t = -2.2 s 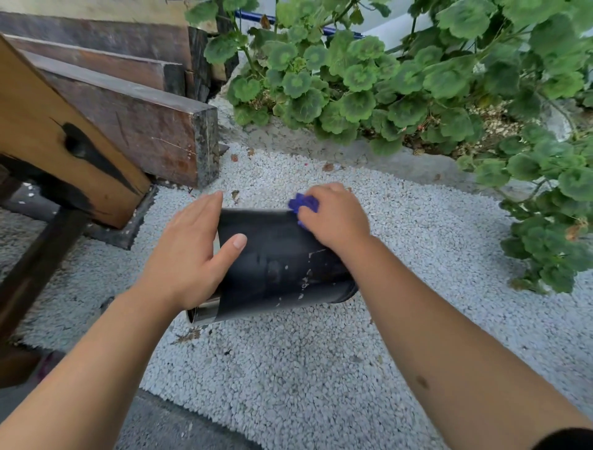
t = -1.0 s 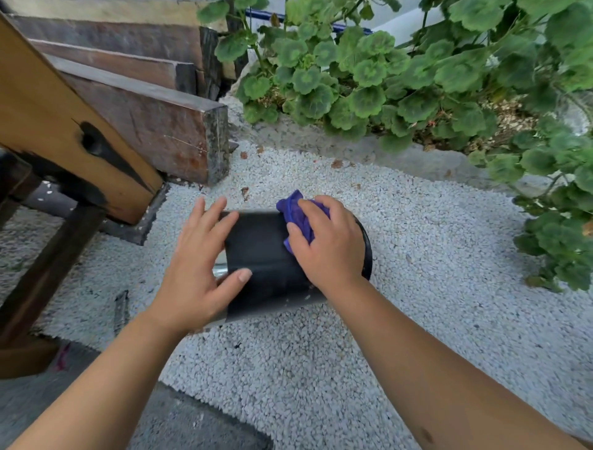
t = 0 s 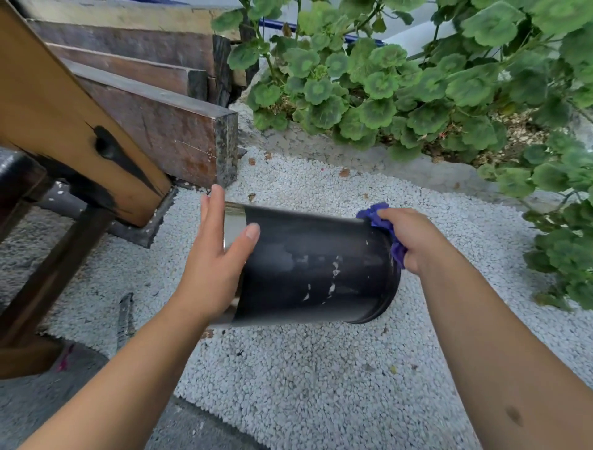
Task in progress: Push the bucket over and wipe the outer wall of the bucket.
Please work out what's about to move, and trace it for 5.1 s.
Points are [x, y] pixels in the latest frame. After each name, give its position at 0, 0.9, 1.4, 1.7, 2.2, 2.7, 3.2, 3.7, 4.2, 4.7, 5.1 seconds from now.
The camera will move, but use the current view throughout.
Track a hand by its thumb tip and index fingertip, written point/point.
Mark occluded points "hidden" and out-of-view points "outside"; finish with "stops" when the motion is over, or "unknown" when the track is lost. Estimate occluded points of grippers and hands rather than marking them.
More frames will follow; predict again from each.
black bucket with silver rim: [304, 267] [286, 269] [286, 268] [292, 264] [285, 267] [293, 263] [305, 266] [306, 256] [308, 221] [309, 242] [310, 238]
purple towel: [384, 228] [265, 213] [358, 208] [382, 212] [302, 223] [375, 222] [414, 231] [410, 278] [389, 305] [336, 297] [296, 314]
left hand: [254, 227]/[220, 182] [255, 235]/[251, 204] [252, 228]/[245, 207] [255, 200]/[256, 205] [257, 210]/[245, 189] [285, 221]/[263, 184] [285, 264]/[281, 210] [271, 210]/[235, 172] [305, 172]/[280, 135] [310, 210]/[279, 150] [319, 198]/[298, 142]
right hand: [377, 218]/[371, 220] [267, 237]/[270, 203] [358, 218]/[359, 199] [390, 210]/[410, 184] [302, 243]/[306, 218] [378, 226]/[381, 207] [407, 219]/[393, 210] [396, 266]/[389, 263] [384, 310]/[380, 300] [336, 316]/[328, 283] [305, 326]/[288, 321]

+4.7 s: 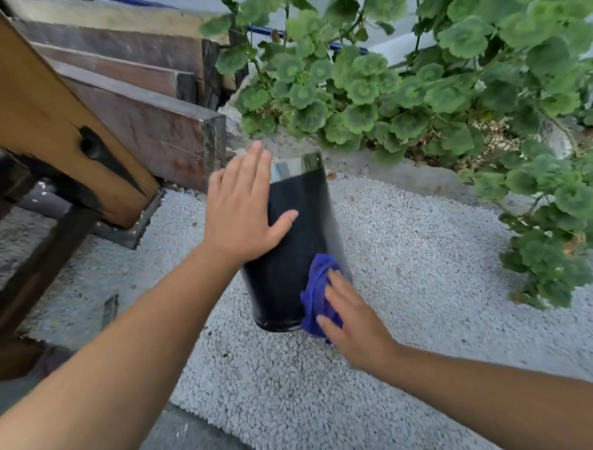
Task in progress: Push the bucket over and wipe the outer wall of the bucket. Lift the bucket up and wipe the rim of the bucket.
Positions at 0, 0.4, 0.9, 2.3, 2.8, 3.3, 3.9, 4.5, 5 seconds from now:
black bucket with silver rim: [292, 241] [292, 241] [285, 238] [272, 262] [285, 261] [277, 249] [284, 233] [290, 235] [310, 220]
purple towel: [319, 295] [280, 312] [303, 297] [260, 219] [336, 205] [337, 197] [311, 179] [338, 189] [313, 209]
left hand: [293, 209]/[263, 152] [302, 198]/[281, 144] [288, 205]/[266, 155] [263, 273]/[260, 220] [272, 270]/[252, 265] [271, 257]/[269, 227] [277, 200]/[278, 212] [238, 235]/[240, 227] [289, 217]/[283, 220]
right hand: [318, 314]/[311, 281] [288, 323]/[272, 319] [332, 307]/[301, 304] [251, 249]/[262, 224] [338, 202]/[326, 194] [334, 188]/[327, 189] [307, 184]/[305, 181] [343, 184]/[342, 194] [300, 231]/[310, 212]

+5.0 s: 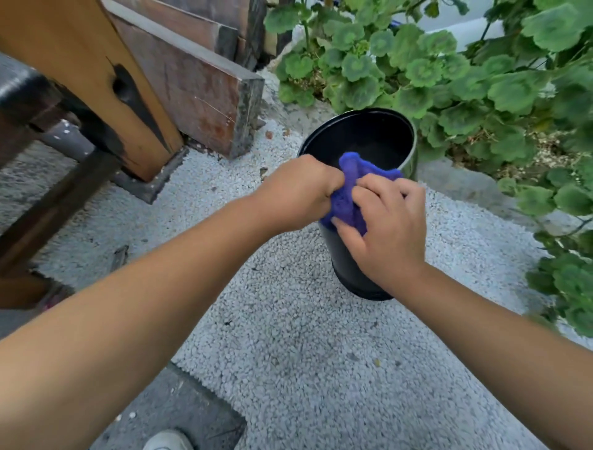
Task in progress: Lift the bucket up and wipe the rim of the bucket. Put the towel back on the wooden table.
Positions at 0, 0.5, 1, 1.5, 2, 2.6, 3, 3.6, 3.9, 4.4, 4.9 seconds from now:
black bucket with silver rim: [361, 199] [390, 214] [353, 189] [298, 203] [308, 194] [304, 173] stops
purple towel: [353, 190] [404, 252] [419, 232] [410, 181] [390, 206] [352, 177] [319, 186] [373, 187] [358, 187] [376, 57] hidden
left hand: [324, 196]/[318, 197] [346, 167]/[354, 138] [295, 181]/[291, 173] [239, 194]/[233, 196] [248, 195]/[254, 191] [336, 156]/[345, 161] [274, 87]/[282, 103] [345, 244]/[348, 215] [313, 173]/[321, 180] [268, 25]/[258, 46] unknown
right hand: [335, 212]/[349, 193] [406, 266]/[420, 245] [446, 227]/[436, 229] [408, 179]/[406, 172] [384, 163]/[390, 177] [356, 136]/[341, 123] [354, 214]/[330, 196] [388, 152]/[353, 126] [425, 157]/[406, 112] outside unknown

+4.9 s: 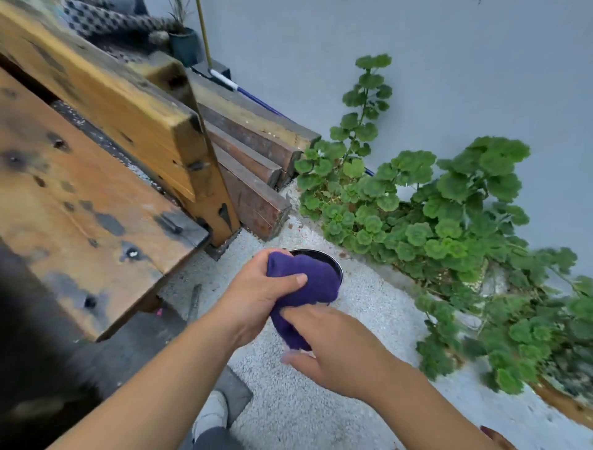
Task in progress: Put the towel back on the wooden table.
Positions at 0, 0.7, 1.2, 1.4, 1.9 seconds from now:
purple towel: [301, 288] hidden hidden outside outside

